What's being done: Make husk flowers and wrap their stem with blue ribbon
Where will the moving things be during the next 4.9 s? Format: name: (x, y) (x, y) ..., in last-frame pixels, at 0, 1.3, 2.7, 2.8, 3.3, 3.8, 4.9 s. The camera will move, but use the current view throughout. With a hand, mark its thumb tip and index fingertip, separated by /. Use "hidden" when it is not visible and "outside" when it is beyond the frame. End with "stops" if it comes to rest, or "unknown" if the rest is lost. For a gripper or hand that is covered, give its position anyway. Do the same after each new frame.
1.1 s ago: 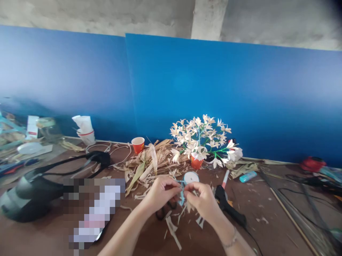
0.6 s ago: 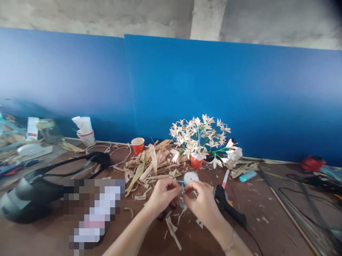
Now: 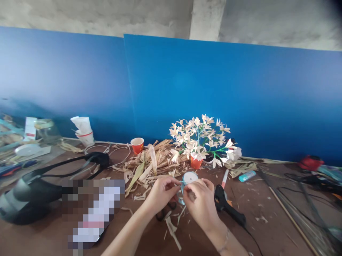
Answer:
husk flower sprig with blue-wrapped stem: (182, 189) (191, 205) (195, 212) (196, 213) (185, 198) (182, 210) (185, 211)
light blue ribbon: (182, 188) (184, 189) (183, 188) (184, 189) (182, 189) (182, 191) (179, 196)
left hand: (182, 186)/(180, 187) (184, 192)/(183, 193) (184, 193)/(181, 194) (184, 192)/(181, 196) (182, 190)/(180, 191) (176, 192)/(173, 195) (176, 191)/(175, 193)
right hand: (187, 190)/(185, 194) (185, 196)/(185, 200) (186, 199)/(185, 203) (187, 198)/(186, 204) (185, 192)/(184, 196) (188, 185)/(185, 189) (184, 200)/(179, 198)

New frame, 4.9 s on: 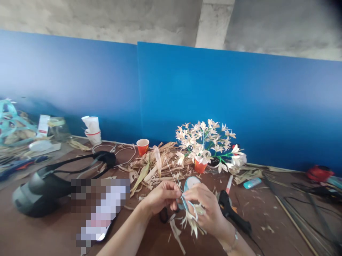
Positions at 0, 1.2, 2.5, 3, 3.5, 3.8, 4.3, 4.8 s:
husk flower sprig with blue-wrapped stem: (190, 215) (191, 202) (196, 199) (193, 198) stops
light blue ribbon: (184, 199) (183, 193) (185, 196) (184, 196) (184, 194) stops
left hand: (181, 194)/(179, 196) (180, 186)/(177, 190) (181, 185)/(178, 189) (182, 186)/(180, 189) (180, 185)/(179, 186) stops
right hand: (189, 204)/(184, 201) (189, 198)/(185, 193) (196, 197)/(191, 198) (192, 198)/(188, 197) (192, 195)/(187, 196) stops

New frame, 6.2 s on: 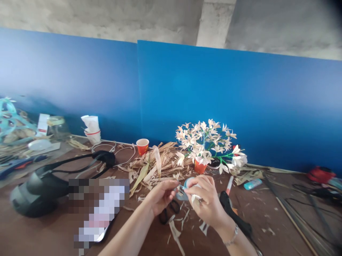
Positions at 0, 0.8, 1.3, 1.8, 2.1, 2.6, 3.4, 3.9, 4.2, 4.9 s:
husk flower sprig with blue-wrapped stem: (193, 197) (190, 195) (188, 193) (183, 190) (183, 189) (183, 189) (184, 189) (183, 188) (183, 192) (187, 205)
left hand: (178, 183)/(178, 183) (178, 184)/(179, 184) (178, 180)/(177, 183) (180, 179)/(176, 184) (179, 178)/(176, 183) (181, 180)/(179, 183) (181, 181)/(178, 185) (180, 180)/(179, 186) (182, 182)/(181, 183) (180, 186)/(176, 190)
right hand: (191, 192)/(184, 193) (189, 191)/(182, 192) (187, 196)/(182, 185) (185, 188)/(183, 190) (184, 188)/(183, 190) (186, 190)/(186, 194) (186, 187)/(184, 190) (184, 186)/(182, 186) (185, 184)/(183, 188) (181, 193)/(181, 194)

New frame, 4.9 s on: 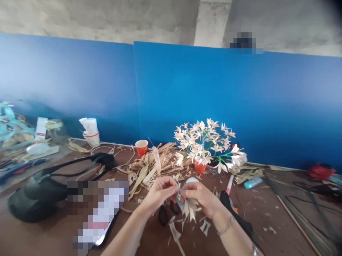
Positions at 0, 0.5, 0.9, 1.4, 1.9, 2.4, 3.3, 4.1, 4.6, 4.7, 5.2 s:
husk flower sprig with blue-wrapped stem: (188, 206) (186, 200) (186, 201) (181, 194) (186, 200) (186, 199) (182, 193) (182, 197) (183, 194) (187, 203) (187, 203)
right hand: (181, 194)/(181, 195) (183, 190)/(180, 189) (183, 190)/(181, 190) (183, 187)/(183, 192) (183, 190)/(184, 196) (182, 192)/(181, 190) (185, 185)/(182, 190) (180, 191)/(180, 189) (185, 188)/(181, 189) (183, 191)/(181, 192) (181, 192)/(180, 191)

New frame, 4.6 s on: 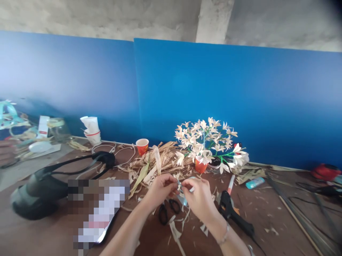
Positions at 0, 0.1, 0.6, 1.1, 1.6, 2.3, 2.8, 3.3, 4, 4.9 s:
husk flower sprig with blue-wrapped stem: (183, 193) (187, 202) (187, 203) (183, 194) (183, 196) (189, 205) (183, 196) (186, 201) (188, 205) (185, 205)
right hand: (185, 187)/(181, 188) (183, 190)/(182, 191) (181, 191)/(181, 191) (183, 186)/(181, 190) (180, 191)/(180, 189) (180, 193)/(179, 196) (181, 187)/(180, 190) (178, 191)/(178, 189) (178, 195)/(179, 195) (184, 177)/(182, 182)

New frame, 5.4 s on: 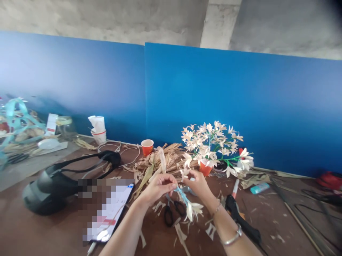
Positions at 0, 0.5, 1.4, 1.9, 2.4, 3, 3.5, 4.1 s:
husk flower sprig with blue-wrapped stem: (189, 206) (190, 206) (189, 206) (187, 199) stops
single husk flower: (185, 174) (197, 185) (191, 190) hidden hidden hidden hidden hidden
right hand: (184, 177)/(183, 179) (191, 187)/(190, 187) (189, 194)/(187, 191) (189, 187)/(185, 188) (189, 188)/(184, 192) (190, 188)/(187, 190) (187, 188)/(184, 189) (188, 186)/(184, 191)

